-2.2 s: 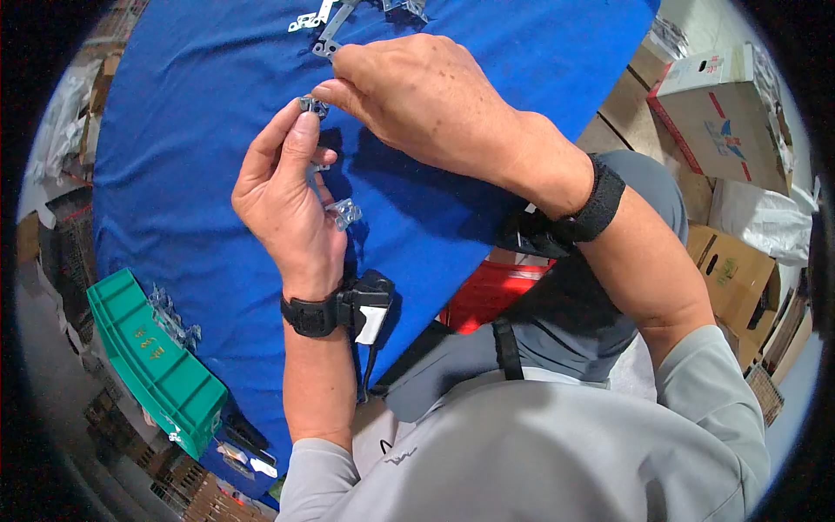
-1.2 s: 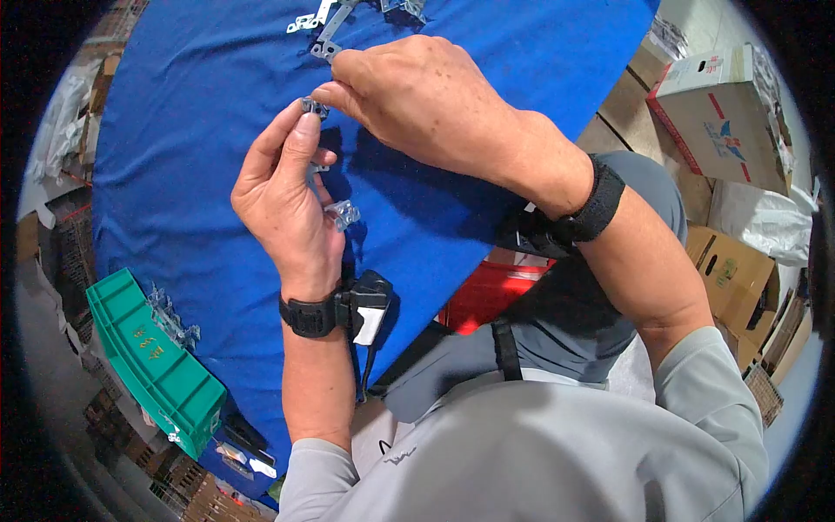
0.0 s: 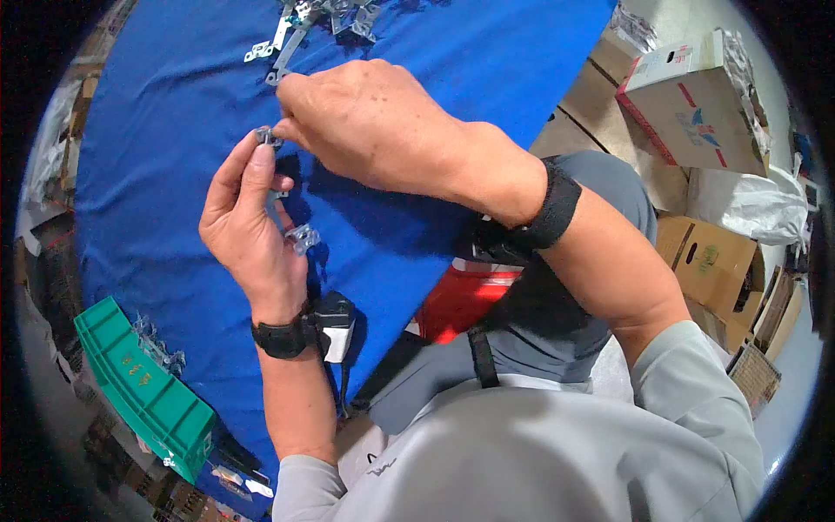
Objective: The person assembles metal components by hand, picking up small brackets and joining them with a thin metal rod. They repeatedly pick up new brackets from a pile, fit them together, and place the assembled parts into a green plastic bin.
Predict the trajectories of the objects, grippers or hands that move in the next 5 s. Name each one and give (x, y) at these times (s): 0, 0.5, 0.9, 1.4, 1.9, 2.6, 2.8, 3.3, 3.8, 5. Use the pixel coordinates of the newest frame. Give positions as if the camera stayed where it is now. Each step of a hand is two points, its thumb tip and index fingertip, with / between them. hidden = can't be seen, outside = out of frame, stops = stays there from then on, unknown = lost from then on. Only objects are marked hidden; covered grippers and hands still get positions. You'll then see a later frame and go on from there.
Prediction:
right hand: (276, 134)/(305, 117) (281, 132)/(315, 114) (295, 132)/(328, 116) (280, 131)/(310, 114) (292, 130)/(324, 115) (288, 126)/(300, 108) (283, 134)/(297, 116) stops

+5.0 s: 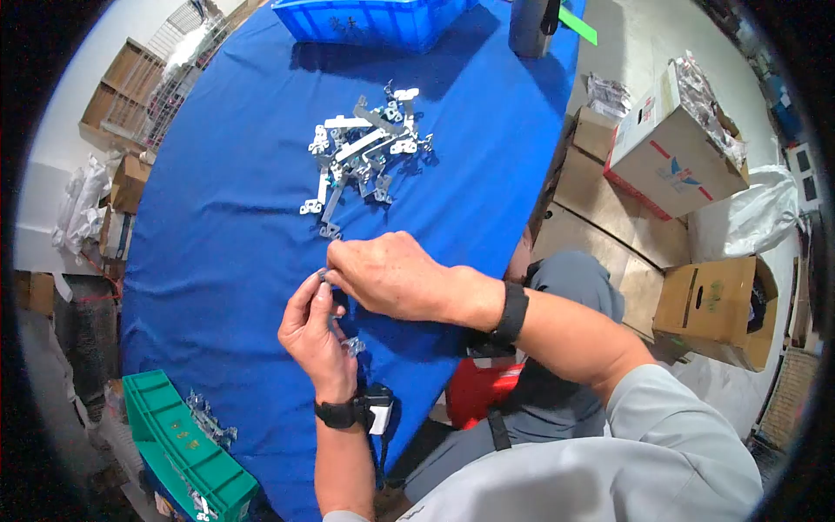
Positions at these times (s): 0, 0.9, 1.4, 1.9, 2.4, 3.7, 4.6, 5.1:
metal bracket: (334, 317) (335, 318) (334, 317) (335, 318) (336, 317) (318, 327) hidden hidden
left hand: (320, 287)/(317, 272) (321, 289)/(316, 274) (321, 288)/(317, 271) (323, 287)/(318, 272) (324, 287)/(320, 272) (303, 296)/(296, 282) (210, 406)/(174, 409) (208, 410)/(186, 393)
right hand: (334, 276)/(346, 266) (333, 279)/(346, 267) (337, 276)/(348, 266) (331, 275)/(355, 271) (336, 274)/(351, 265) (321, 247)/(326, 237) (350, 254)/(360, 257) (350, 255)/(359, 256)

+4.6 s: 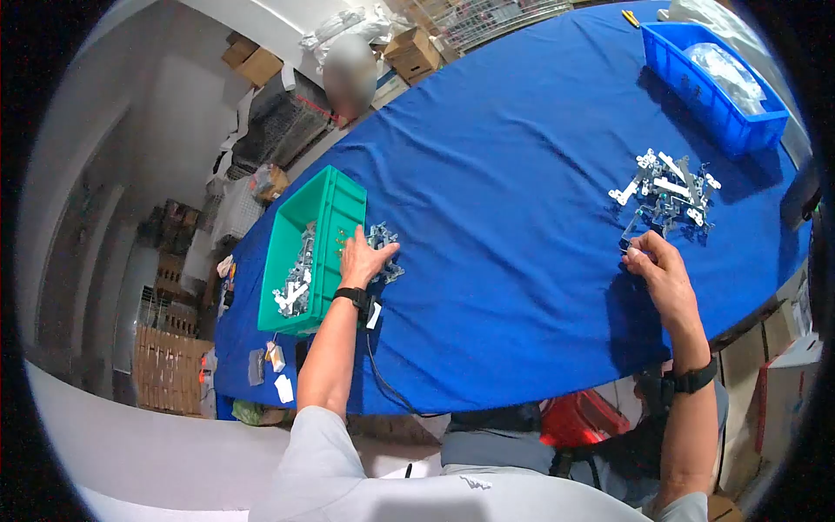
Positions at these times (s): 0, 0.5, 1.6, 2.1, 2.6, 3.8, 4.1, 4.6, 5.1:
thin metal rod: hidden hidden hidden (621, 280) hidden (617, 242) (624, 235) (616, 210) (621, 221)
metal bracket: (633, 224) (633, 224) (634, 225) (616, 245) (597, 245) (582, 271) stops
left hand: (394, 246)/(357, 221) (384, 247)/(379, 221) (370, 199)/(373, 182) (626, 226)/(618, 200) (606, 223)/(607, 211) (592, 241)/(594, 235) stops
right hand: (632, 249)/(632, 256) (629, 250)/(630, 255) (626, 258)/(629, 261) (630, 279)/(631, 279) (600, 299)/(603, 294) (624, 242)/(623, 251) (629, 236)/(629, 246) (623, 210)/(624, 222) (625, 222)/(631, 229)

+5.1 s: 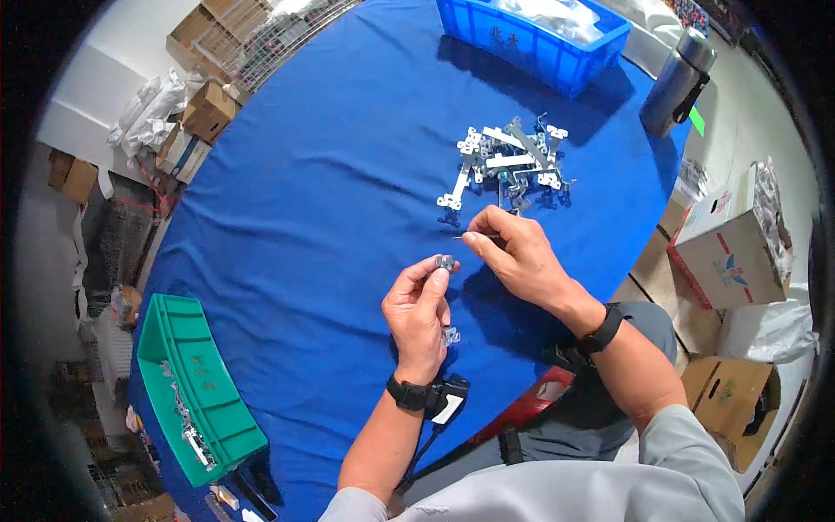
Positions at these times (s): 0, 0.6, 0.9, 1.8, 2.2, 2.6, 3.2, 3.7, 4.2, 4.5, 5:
thin metal rod: (465, 236) (486, 245) (471, 252) (465, 258) (460, 257) (464, 256) (462, 258) (461, 257) (466, 256) (462, 256) (441, 256)
left hand: (440, 271)/(443, 260) (437, 271)/(434, 257) (438, 271)/(434, 256) (440, 271)/(436, 256) (440, 270)/(437, 256) (439, 270)/(436, 254) (438, 269)/(435, 256) (439, 270)/(435, 256) (437, 270)/(433, 255) (437, 270)/(433, 255) (428, 265)/(424, 251)
right hand: (469, 237)/(479, 238) (483, 251)/(490, 247) (469, 257)/(476, 251) (467, 264)/(474, 257) (465, 263)/(471, 258) (461, 261)/(472, 253) (461, 263)/(471, 257) (465, 262)/(473, 255) (463, 262)/(474, 255) (462, 263)/(472, 255) (446, 257)/(463, 252)

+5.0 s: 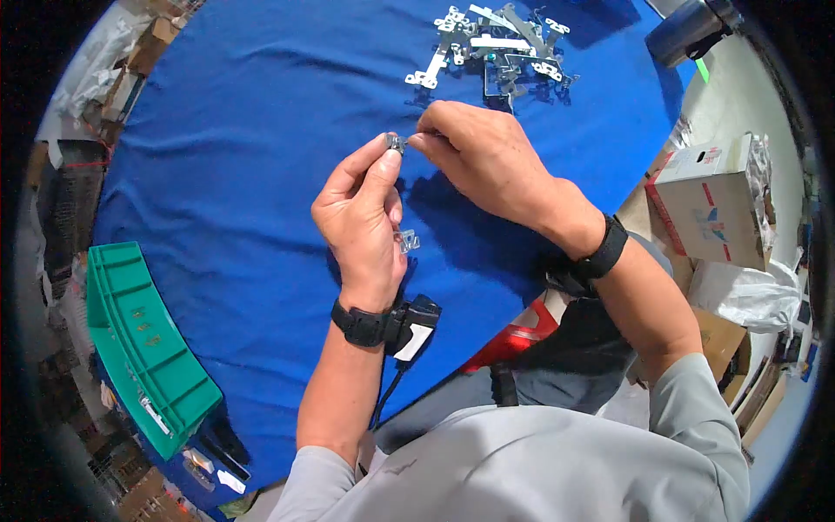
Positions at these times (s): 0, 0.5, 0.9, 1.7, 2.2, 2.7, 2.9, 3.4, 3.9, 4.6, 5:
thin metal rod: (408, 142) (419, 111) (433, 119) (428, 123) (428, 122) (427, 123) (432, 123) (433, 125) (430, 126) (420, 125) (418, 124)
metal bracket: (398, 193) (401, 172) (404, 175) stops
left hand: (390, 155)/(386, 137) (398, 131)/(393, 117) (398, 136)/(394, 120) (394, 138)/(389, 122) (395, 138)/(390, 121) stops
right hand: (415, 143)/(439, 138) (421, 119)/(442, 115) (422, 123)/(439, 115) (429, 129)/(441, 118) (426, 132)/(440, 120) (427, 131)/(442, 121) (425, 132)/(442, 119) (430, 133)/(448, 121) stops

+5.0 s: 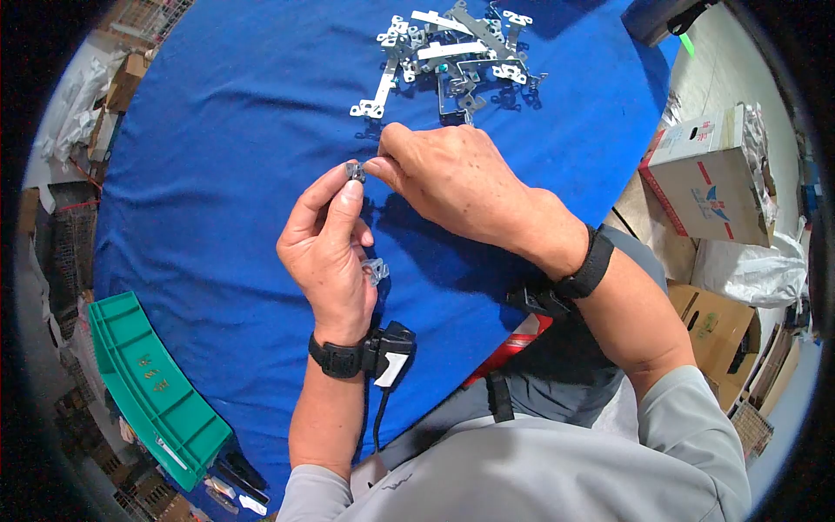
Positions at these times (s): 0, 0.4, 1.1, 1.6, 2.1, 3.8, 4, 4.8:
thin metal rod: (367, 162) (367, 161) (378, 164) (377, 159) (378, 166) (371, 165) (383, 163) (369, 162)

